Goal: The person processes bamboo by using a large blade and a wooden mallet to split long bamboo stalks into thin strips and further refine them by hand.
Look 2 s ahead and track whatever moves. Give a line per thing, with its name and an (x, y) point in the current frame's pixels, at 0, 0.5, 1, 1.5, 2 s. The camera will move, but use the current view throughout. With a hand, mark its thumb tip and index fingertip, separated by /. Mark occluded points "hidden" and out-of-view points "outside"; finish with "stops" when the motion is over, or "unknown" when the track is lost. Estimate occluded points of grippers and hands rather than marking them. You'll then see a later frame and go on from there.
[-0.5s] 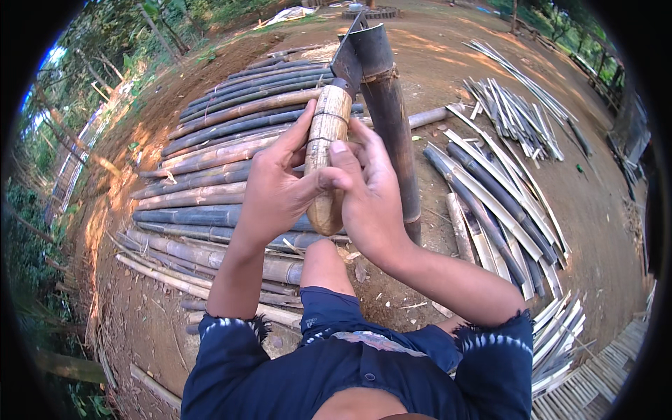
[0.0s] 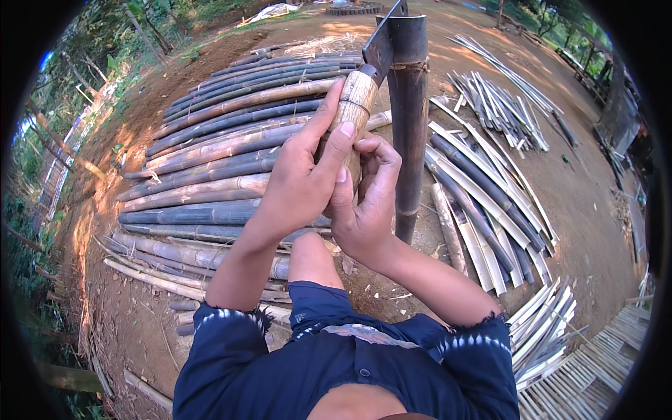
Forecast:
large blade with wooden handle: (365, 82) (409, 85) (436, 84) (440, 88) (451, 73)
dark bamboo stalk: (410, 131) (451, 181) (467, 179) (468, 179) (477, 171)
left hand: (350, 128)/(336, 85) (357, 129)/(360, 113) (357, 126)/(349, 109) (389, 142)/(359, 105) (400, 134)/(368, 90)
right hand: (332, 173)/(355, 144) (408, 107)/(384, 67) (407, 104)/(397, 79) (425, 102)/(406, 80) (400, 109)/(400, 89)

